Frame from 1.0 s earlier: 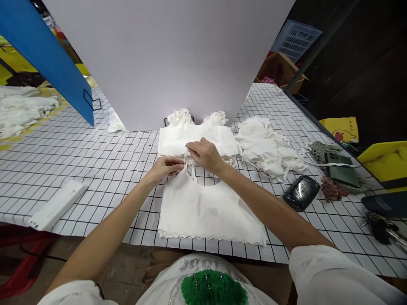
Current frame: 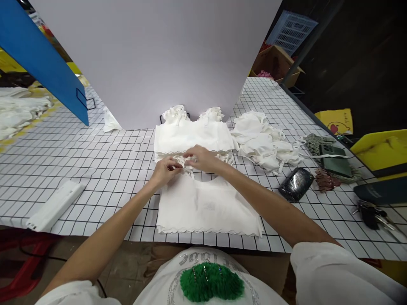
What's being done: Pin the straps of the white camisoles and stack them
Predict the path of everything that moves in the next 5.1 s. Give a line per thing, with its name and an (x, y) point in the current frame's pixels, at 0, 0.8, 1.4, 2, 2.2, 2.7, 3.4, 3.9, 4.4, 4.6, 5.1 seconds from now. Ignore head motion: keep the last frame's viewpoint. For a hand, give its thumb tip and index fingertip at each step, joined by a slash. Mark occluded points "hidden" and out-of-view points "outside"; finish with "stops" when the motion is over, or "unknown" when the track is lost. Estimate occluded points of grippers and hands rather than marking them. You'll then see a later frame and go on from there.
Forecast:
left hand: (186, 169)/(184, 169) (183, 184)/(188, 186) (185, 182)/(190, 183) (173, 169)/(177, 168) (176, 169)/(182, 173) (187, 178)/(194, 182) (175, 168)/(175, 170) (189, 179)/(187, 180) (185, 176)/(184, 177) (188, 192)/(185, 186) (192, 192)/(191, 194)
right hand: (186, 161)/(183, 159) (202, 180)/(204, 189) (179, 197)/(185, 198) (200, 228)/(202, 226) (189, 195)/(193, 199) (185, 202)/(187, 202) (189, 184)/(196, 190) (188, 176)/(192, 175) (183, 170)/(186, 172) (189, 169)/(191, 170) (191, 186)/(192, 189)

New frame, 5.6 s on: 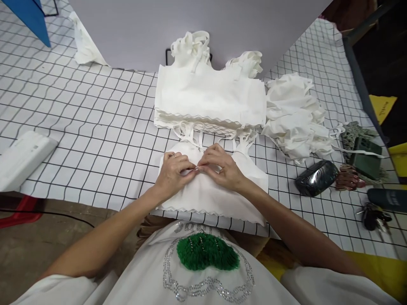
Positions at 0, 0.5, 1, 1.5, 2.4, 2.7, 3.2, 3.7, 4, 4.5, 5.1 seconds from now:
white camisole with scalloped hem: (210, 191) (210, 191) (210, 191) (210, 191) (218, 190) (217, 189) (221, 191) (214, 188) (222, 190) (223, 189) (241, 207)
left hand: (199, 169)/(196, 174) (200, 168)/(196, 174) (198, 168)/(194, 173) (199, 168)/(194, 173) (196, 167)/(193, 171) (191, 162)/(186, 165) (201, 155)/(200, 150) (231, 144)/(232, 149) (233, 153)/(230, 152) (201, 181)/(212, 181) (230, 190)/(238, 195)
right hand: (197, 167)/(198, 170) (197, 165)/(198, 170) (197, 166)/(197, 170) (201, 166)/(199, 172) (188, 112)/(201, 121) (187, 106)/(189, 118) (266, 109)/(261, 110) (239, 148)/(237, 148) (252, 146)/(244, 148) (251, 151)/(242, 151) (241, 187)/(229, 190)

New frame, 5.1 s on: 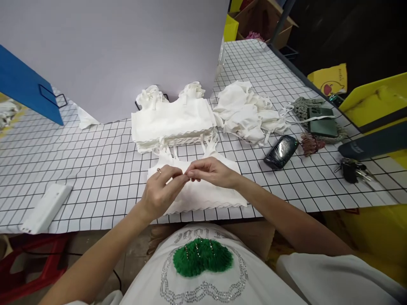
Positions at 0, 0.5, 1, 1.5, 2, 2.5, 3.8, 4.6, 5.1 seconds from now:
left hand: (185, 178)/(190, 180) (200, 167)/(197, 165) (206, 172)/(202, 168) (208, 173)/(203, 169) (205, 170)/(205, 173) stops
right hand: (187, 173)/(187, 179) (203, 164)/(202, 165) (219, 151)/(219, 152) (210, 161)/(209, 163) (208, 165)/(209, 168) stops

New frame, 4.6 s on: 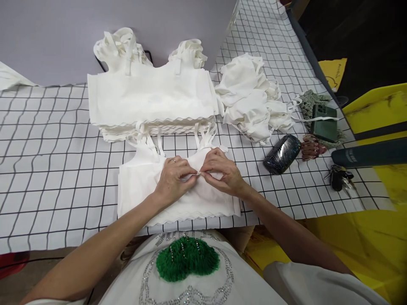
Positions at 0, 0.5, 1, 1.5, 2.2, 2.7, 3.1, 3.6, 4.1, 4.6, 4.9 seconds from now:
white camisole with scalloped hem: (253, 107) (253, 107) (253, 107) (253, 107) (253, 107) (253, 107) (270, 99) hidden (231, 156) (242, 143) (204, 129)
left hand: (195, 173)/(197, 176) (196, 173)/(197, 177) (196, 174)/(197, 179) (198, 175)/(197, 179) (195, 171)/(195, 172) (168, 209)/(167, 184) (164, 198)/(172, 175) unknown
right hand: (202, 171)/(202, 176) (203, 171)/(202, 177) (204, 171)/(205, 178) (205, 171)/(210, 179) (211, 112)/(214, 119) (226, 197)/(224, 169) (341, 43)/(340, 69) unknown

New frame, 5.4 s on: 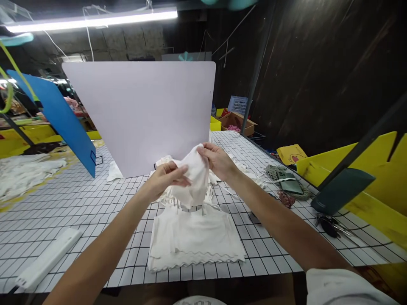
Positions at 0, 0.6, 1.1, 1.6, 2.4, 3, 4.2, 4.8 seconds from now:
white camisole with scalloped hem: (192, 178) (192, 176) (195, 176) (207, 172) (212, 178) (206, 178) (190, 208) (182, 170)
left hand: (188, 166)/(181, 175) (187, 159)/(183, 161) (158, 166)/(154, 168) (143, 164)/(149, 161) (212, 175)/(211, 169) (159, 186)/(163, 186) (161, 204)/(164, 203) (148, 177)/(145, 166)
right hand: (195, 148)/(196, 151) (195, 155)/(193, 152) (218, 143)/(222, 142) (235, 126)/(236, 129) (202, 141)/(204, 141) (236, 149)/(238, 146) (221, 196)/(219, 199) (213, 170)/(215, 165)

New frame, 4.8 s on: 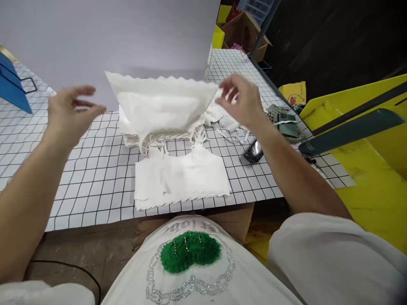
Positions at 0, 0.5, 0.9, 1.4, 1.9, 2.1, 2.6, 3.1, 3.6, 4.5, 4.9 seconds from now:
white camisole with scalloped hem: (165, 103) (166, 114) (166, 114) (166, 114) (161, 116) (163, 115) (163, 118) (159, 117) (154, 95) (174, 146) (181, 173)
left hand: (108, 112)/(97, 93) (152, 182)/(155, 168) (155, 196)/(158, 180) (154, 204)/(157, 188) (136, 118)/(138, 119) (136, 102)/(138, 100) (147, 105)/(149, 100) (143, 90)/(147, 89) (102, 46)/(109, 58) (133, 155)/(136, 153) (136, 186)/(144, 189)
right hand: (214, 102)/(218, 94) (222, 164)/(223, 169) (210, 192)/(212, 171) (217, 198)/(215, 177) (190, 125)/(186, 125) (188, 92)/(183, 97) (176, 101)/(175, 102) (163, 99)/(162, 98) (186, 85)/(186, 85) (228, 141)/(224, 143) (228, 174)/(223, 176)

